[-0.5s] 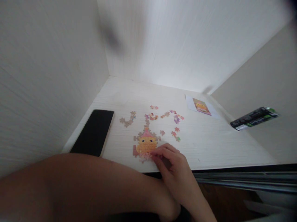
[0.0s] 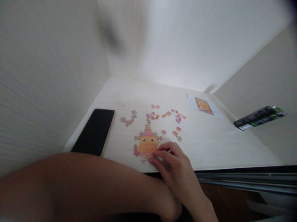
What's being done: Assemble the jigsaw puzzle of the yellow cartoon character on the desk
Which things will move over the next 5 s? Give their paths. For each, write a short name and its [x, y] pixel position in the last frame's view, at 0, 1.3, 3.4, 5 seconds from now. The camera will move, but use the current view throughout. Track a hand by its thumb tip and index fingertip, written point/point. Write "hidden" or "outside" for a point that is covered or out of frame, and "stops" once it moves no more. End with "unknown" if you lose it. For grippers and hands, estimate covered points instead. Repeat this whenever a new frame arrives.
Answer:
left hand: [173, 161]/[180, 145] [176, 157]/[176, 151] unknown
right hand: [154, 161]/[151, 156] [153, 164]/[146, 162] [159, 113]/[154, 113] [181, 110]/[179, 110]

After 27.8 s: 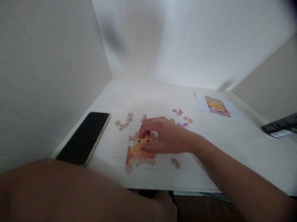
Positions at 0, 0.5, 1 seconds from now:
right hand: [145, 148]/[143, 143] [175, 122]/[174, 120] [178, 122]/[176, 120]

